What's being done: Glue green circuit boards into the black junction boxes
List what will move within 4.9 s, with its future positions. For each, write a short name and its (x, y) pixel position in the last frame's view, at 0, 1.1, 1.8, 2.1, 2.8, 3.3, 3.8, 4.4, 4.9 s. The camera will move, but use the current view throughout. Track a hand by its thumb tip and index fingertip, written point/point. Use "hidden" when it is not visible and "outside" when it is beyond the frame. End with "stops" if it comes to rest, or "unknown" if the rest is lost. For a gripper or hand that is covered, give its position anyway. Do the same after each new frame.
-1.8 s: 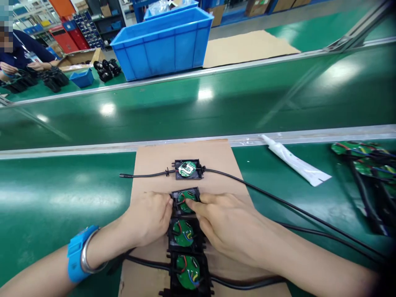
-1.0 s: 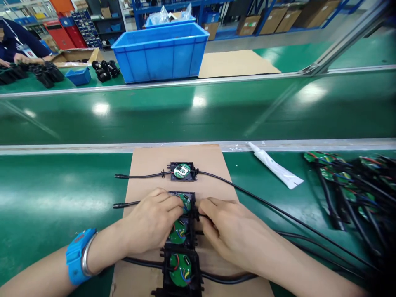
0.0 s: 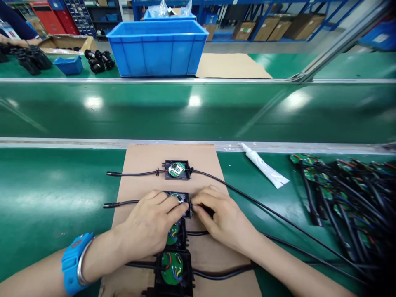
black junction box with wired board: (177, 170) (177, 169) (176, 164) (177, 177) (176, 179) (181, 180) (180, 177) (184, 176) (185, 175)
left hand: (165, 217)/(186, 206) (163, 162)/(161, 164) (160, 168)/(161, 167) (163, 175)/(167, 176) (161, 184)/(160, 191) (171, 182)/(173, 181) (178, 192)/(178, 193) (175, 189)/(185, 179) (176, 188)/(186, 177)
right hand: (198, 203)/(194, 208) (197, 168)/(194, 172) (184, 172)/(180, 173) (187, 188)/(180, 183) (188, 194)/(182, 193) (196, 192)/(183, 186) (196, 175)/(197, 185) (196, 176)/(194, 179) (193, 169)/(191, 172)

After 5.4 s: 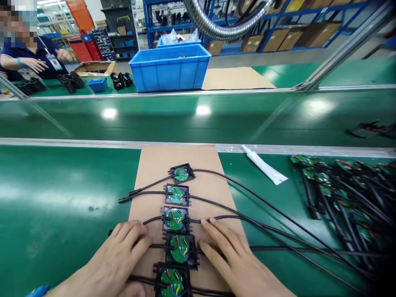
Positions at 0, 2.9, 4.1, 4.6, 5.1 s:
black junction box: hidden hidden hidden (173, 209) (191, 221)
black junction box: hidden hidden hidden (190, 214) (177, 218)
black junction box: hidden hidden hidden (190, 254) (182, 250)
black junction box: hidden outside outside (172, 165) (148, 156)
left hand: (136, 275)/(154, 245) outside outside (166, 182)/(175, 184) (146, 169)/(147, 165)
right hand: (221, 291)/(201, 247) (47, 296)/(51, 286) unknown

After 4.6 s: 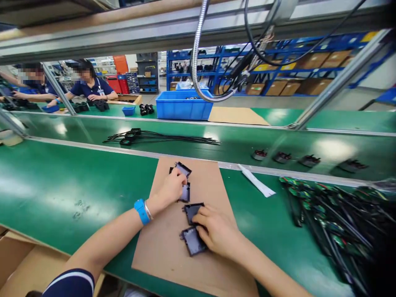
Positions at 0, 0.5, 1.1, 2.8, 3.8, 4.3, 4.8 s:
black junction box: (175, 172) (178, 175) (189, 176) hidden hidden hidden hidden
black junction box: (194, 213) (182, 216) stops
black junction box: (194, 241) (186, 239) (184, 236) stops
black junction box: (183, 169) (168, 160) (145, 175) hidden hidden hidden hidden
left hand: (178, 182)/(184, 184) (165, 169)/(166, 167) (142, 186)/(142, 185) unknown
right hand: (198, 225)/(191, 224) (191, 226)/(185, 216) (186, 172)/(183, 171) outside (300, 239)/(301, 205) (308, 155)/(324, 184) (321, 184)/(324, 183)

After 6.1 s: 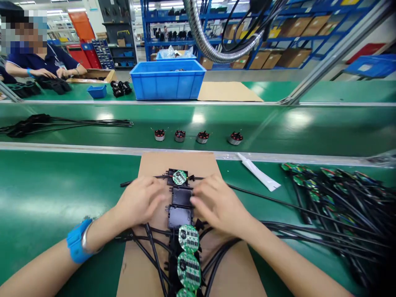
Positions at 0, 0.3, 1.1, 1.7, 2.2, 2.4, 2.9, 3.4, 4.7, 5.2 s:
black junction box: hidden hidden hidden (178, 282) (178, 282) (178, 282) (178, 282) (178, 282) (185, 294) (183, 283)
round green circuit board with cables: (189, 238) (189, 235) (184, 192) stops
round green circuit board with cables: (189, 270) (189, 270) (192, 275) (183, 219) stops
round green circuit board with cables: (186, 294) (186, 294) (186, 294) (186, 294) outside outside (180, 242) (180, 246) stops
round green circuit board with cables: hidden hidden hidden hidden hidden outside outside outside outside (182, 285)
left hand: (163, 197)/(166, 191) (164, 231)/(167, 231) (164, 258)/(168, 254) (155, 213)/(156, 214) (155, 290)/(159, 283) (150, 275)/(155, 277) (146, 236)/(146, 240) (132, 291)/outside outside (129, 274)/(130, 282)
right hand: (194, 201)/(193, 195) (195, 247)/(193, 235) (194, 291)/(195, 280) (200, 223)/(194, 214) outside outside/(192, 291) (206, 242)/(202, 242) (228, 283)/(223, 295) (225, 272)/(219, 280) (228, 276)/(224, 281)

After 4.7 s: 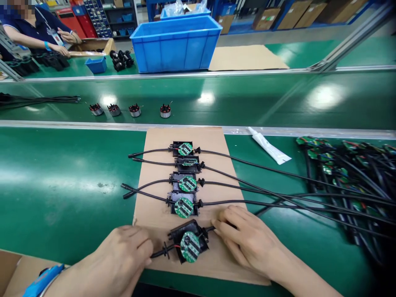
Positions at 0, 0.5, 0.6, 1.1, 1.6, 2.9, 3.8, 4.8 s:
white glue tube: (270, 147) (270, 147) (270, 147) (247, 133) (202, 115) (180, 124) (184, 122) (185, 134)
black junction box: (188, 240) (187, 233) (187, 230) (187, 230) hidden hidden hidden hidden
round green circuit board with cables: (190, 246) (185, 235) (184, 237) (186, 234) stops
left hand: (145, 252)/(145, 263) (141, 226)/(141, 231) (146, 217)/(145, 221) (198, 159)/(199, 151) (186, 115)/(196, 127) (180, 178)/(189, 161) (178, 177)/(188, 161) (184, 195)/(194, 175)
right hand: (225, 228)/(219, 234) (227, 230)/(224, 234) (238, 205)/(232, 206) (241, 139)/(245, 137) (207, 108)/(191, 112) (177, 108)/(179, 125) (182, 104)/(186, 123) (188, 111)/(189, 130)

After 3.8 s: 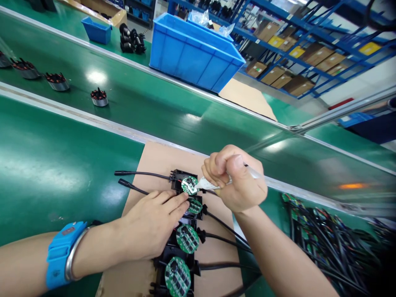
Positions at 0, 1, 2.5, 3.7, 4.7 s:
white glue tube: (226, 179) (215, 188) (258, 229) (230, 248) outside
left hand: (174, 223)/(191, 202) (179, 257)/(196, 228) (182, 283)/(194, 265) outside/(185, 272) outside
right hand: (237, 155)/(224, 176) (231, 160)/(220, 183) (308, 206)/(272, 231) (258, 233)/(237, 251) outside

